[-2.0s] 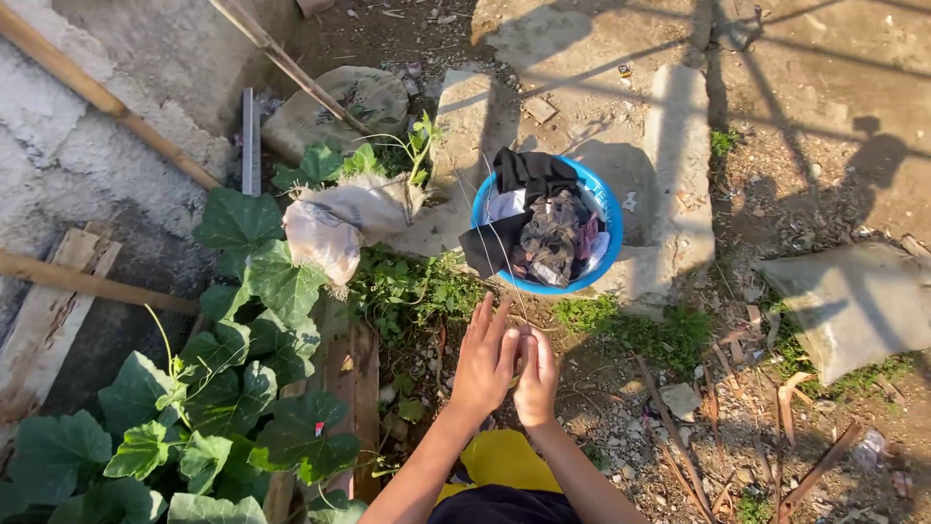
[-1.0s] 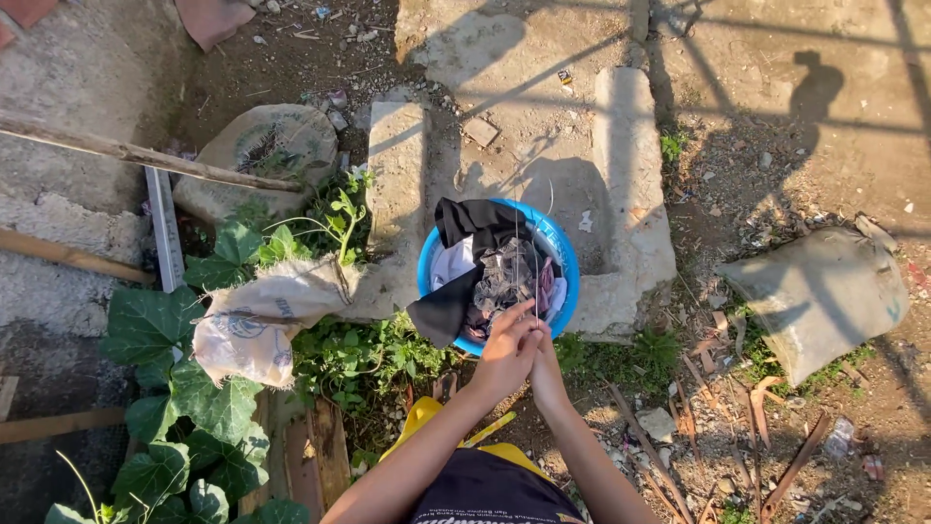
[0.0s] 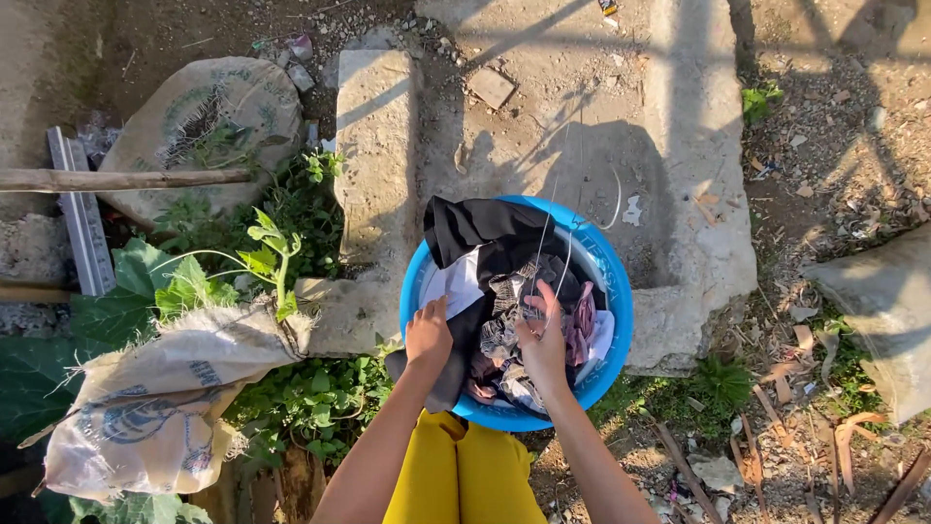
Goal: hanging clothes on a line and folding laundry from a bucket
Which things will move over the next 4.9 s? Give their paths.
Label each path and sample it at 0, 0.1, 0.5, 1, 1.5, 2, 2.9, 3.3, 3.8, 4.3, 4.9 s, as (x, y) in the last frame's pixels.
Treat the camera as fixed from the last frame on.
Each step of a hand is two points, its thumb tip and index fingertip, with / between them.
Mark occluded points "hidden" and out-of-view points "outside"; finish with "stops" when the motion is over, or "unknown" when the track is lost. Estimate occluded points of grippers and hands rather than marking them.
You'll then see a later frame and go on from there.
wire clothes hanger: (563, 236) (552, 235) (558, 239) (564, 242) (545, 221) (704, 183) outside (771, 151) outside hidden outside
white shirt: (454, 284) (454, 284) (457, 290) (461, 301) (479, 350) (497, 329) (486, 325) (529, 332) (609, 320) (642, 311) (611, 349)
left hand: (439, 319)/(441, 297) (438, 321)/(437, 301) (443, 317)/(422, 321) (465, 316)/(461, 315) (497, 341)/(504, 344) (477, 334)/(485, 317) (542, 342)/(517, 295) (560, 305)/(564, 307) (629, 299)/(617, 331) (647, 376)/(602, 334) (612, 294)/(618, 300)
right hand: (518, 322)/(540, 283) (512, 316)/(536, 277) (514, 317)/(537, 282) (512, 335)/(510, 316) (497, 359)/(506, 330) (541, 299)/(542, 306) (608, 289)/(585, 263) (648, 316)/(627, 332) (818, 307)/(777, 298) (928, 267)/(883, 283) (780, 266)/(753, 278)

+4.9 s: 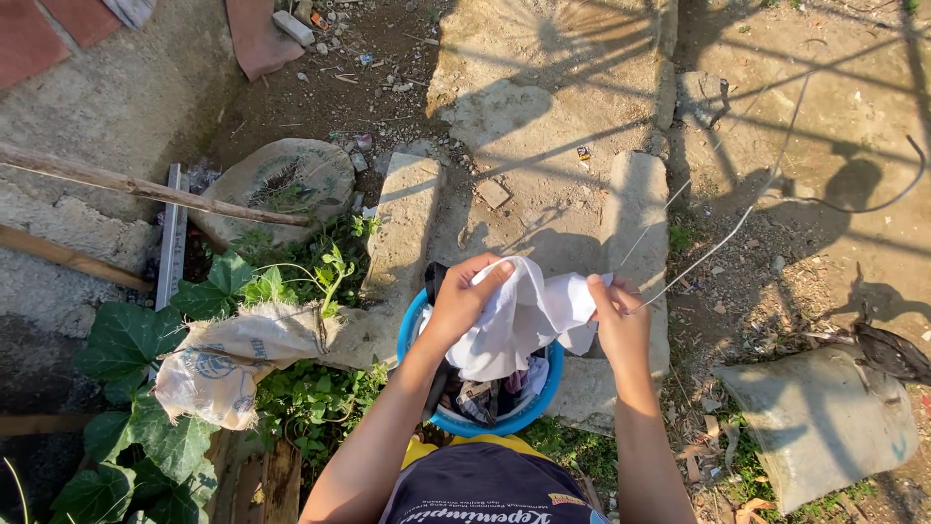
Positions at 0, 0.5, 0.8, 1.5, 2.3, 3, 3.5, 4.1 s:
wire clothes hanger: (748, 201) (681, 198) (789, 180) (832, 192) (617, 238) (587, 312) (557, 272) (559, 295)
white shirt: (518, 314) (503, 329) (523, 306) (525, 313) (500, 331) (501, 330) (495, 284) (485, 285)
left hand: (508, 269)/(514, 277) (545, 295)/(547, 281) (517, 330)/(507, 303) (449, 282)/(434, 278) (520, 238)/(514, 235) (515, 230)/(512, 225) (473, 243)/(456, 190) (492, 238)/(463, 204)
right hand: (593, 280)/(589, 289) (542, 292)/(550, 278) (572, 266)/(577, 265) (636, 275)/(633, 276) (589, 331)/(580, 302) (652, 395)/(623, 400) (595, 350)/(568, 339) (599, 380)/(566, 362)

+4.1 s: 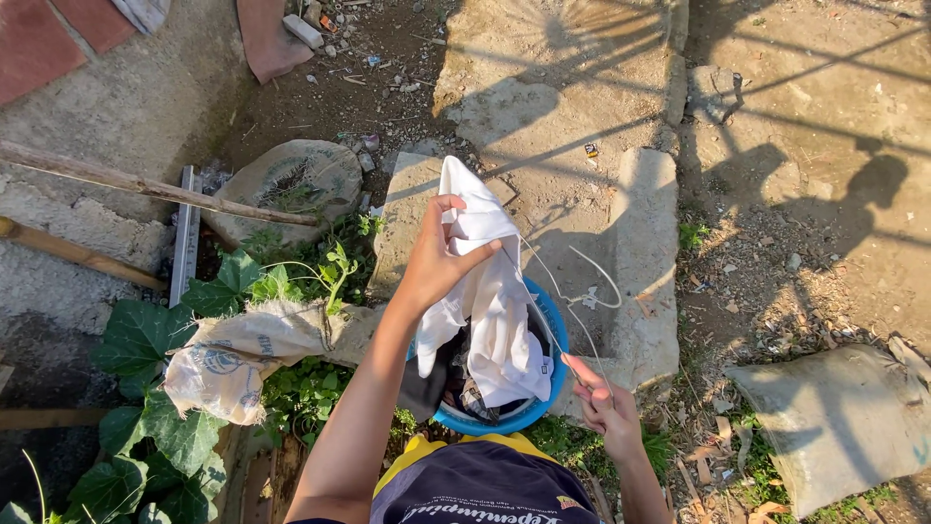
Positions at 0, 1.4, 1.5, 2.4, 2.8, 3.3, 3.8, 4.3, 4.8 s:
wire clothes hanger: (563, 300) (614, 313) (630, 297) (702, 277) (678, 276) (636, 245) (597, 232) (601, 223) (631, 225)
white shirt: (486, 291) (481, 287) (496, 273) (531, 243) (524, 266) (515, 255) (503, 243) (495, 246) (517, 238)
left hand: (494, 244)/(465, 208) (479, 266)/(473, 266) (478, 266)/(470, 267) (362, 244)/(327, 227) (391, 297)/(375, 293) (456, 345)/(465, 340) (501, 354)/(477, 356) (472, 368)/(476, 359) (459, 350)/(451, 329)
right hand: (603, 388)/(570, 368) (656, 399)/(610, 371) (661, 393)/(618, 364) (706, 376)/(656, 345) (697, 378)/(654, 350) (659, 351)/(614, 326) (613, 332)/(572, 308) (616, 323)/(575, 298) (638, 333)/(597, 300)

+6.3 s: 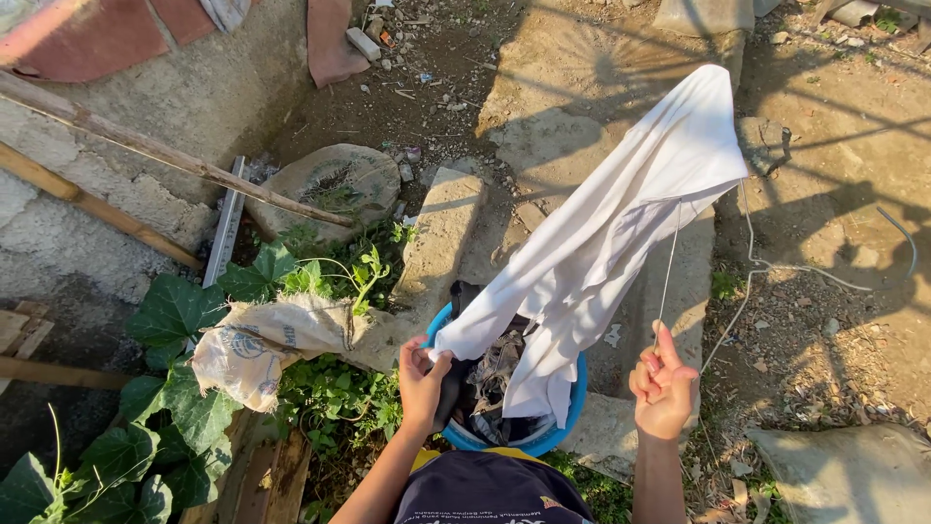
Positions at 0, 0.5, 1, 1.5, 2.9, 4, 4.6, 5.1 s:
wire clothes hanger: (730, 262) (712, 253) (663, 306) (596, 311) (509, 308) (490, 312) (498, 357) (502, 331)
white shirt: (608, 233) (598, 229) (573, 245) (507, 269) (492, 357) (493, 360) (502, 407) (505, 389)
left hand: (447, 353)/(430, 340) (444, 361)/(443, 342) (611, 250)/(597, 191) (582, 304)/(595, 278) (498, 311)/(479, 312) (478, 308)/(473, 324) (496, 355)/(482, 377) (505, 322)/(489, 340)
right hand: (702, 370)/(658, 323) (692, 366)/(650, 319) (656, 414)/(617, 361) (612, 390)/(572, 370) (628, 310)/(630, 307) (637, 333)/(616, 325) (529, 455)/(517, 413) (534, 414)/(530, 402)

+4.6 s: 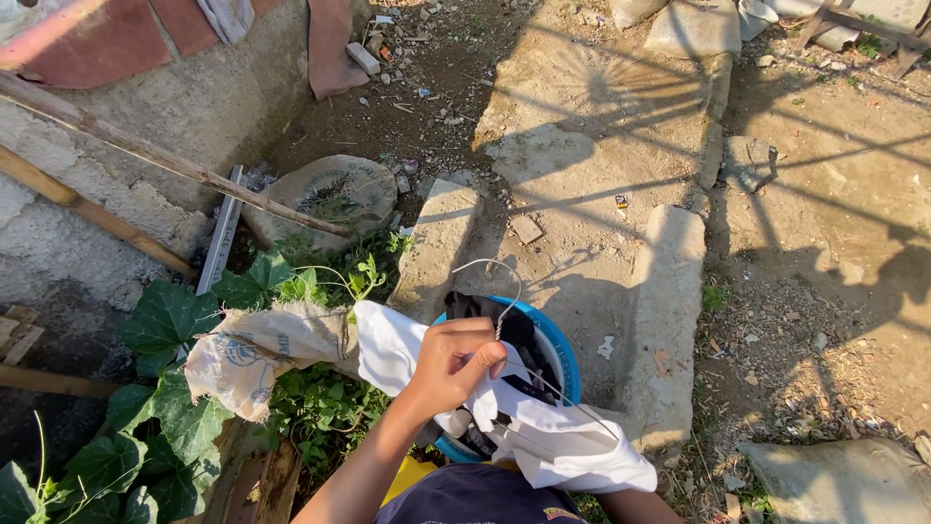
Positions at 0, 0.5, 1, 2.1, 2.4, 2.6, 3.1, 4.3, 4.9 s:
wire clothes hanger: (506, 349) (511, 325) (502, 318) (527, 372) (531, 354) (526, 354) (527, 350) (485, 291) (472, 294)
white shirt: (506, 405) (507, 390) (505, 368) (506, 396) (498, 390) (502, 383) (493, 370) (493, 335) (490, 344)
left hand: (505, 346)/(490, 370) (515, 315)/(498, 334) (497, 303)/(480, 316) (530, 359)/(525, 355) (535, 358)/(528, 354) (529, 358)/(521, 354) (533, 363)/(524, 359) (486, 283)/(470, 300) (463, 255)/(459, 284)
right hand: (529, 456)/(519, 415) (533, 420)/(529, 408) (619, 363)/(619, 365) (545, 356)/(528, 357) (519, 377)/(513, 367) (520, 320)/(508, 320) (523, 318)/(507, 319) (601, 294)/(616, 284) (614, 350)/(605, 354)

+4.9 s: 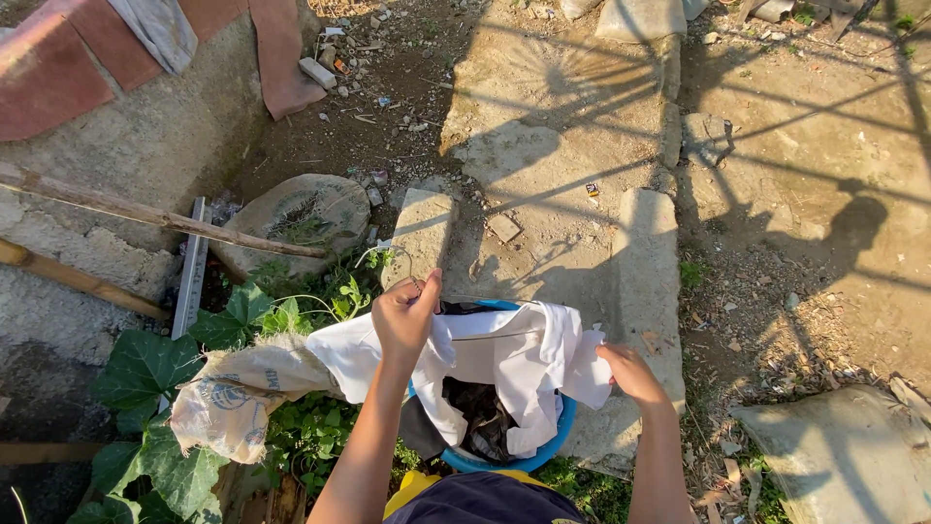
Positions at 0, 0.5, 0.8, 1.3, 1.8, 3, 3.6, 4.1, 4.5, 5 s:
wire clothes hanger: (448, 313) (448, 317) (451, 314) (486, 323) (504, 303) (625, 272) (612, 256) (596, 231) (580, 225) (576, 226)
white shirt: (474, 358) (466, 357) (468, 360) (484, 370) (497, 365) (538, 319) (521, 315) (518, 307) (514, 297) (516, 298)
left hand: (434, 274)/(434, 303) (452, 274)/(451, 300) (451, 275)/(452, 299) (482, 330)/(489, 324) (499, 324)/(507, 303) (417, 370)/(422, 367) (440, 394)/(435, 390) (418, 382)/(410, 384) (435, 359)/(428, 351) (452, 363)/(455, 345)
right hand: (598, 348)/(591, 351) (573, 339)/(582, 331) (562, 324)/(585, 294) (576, 320)/(577, 307) (526, 323)/(528, 291) (673, 286)/(671, 288) (655, 270)/(654, 270) (634, 253)/(640, 253) (615, 249)/(623, 248) (604, 250)/(610, 251)

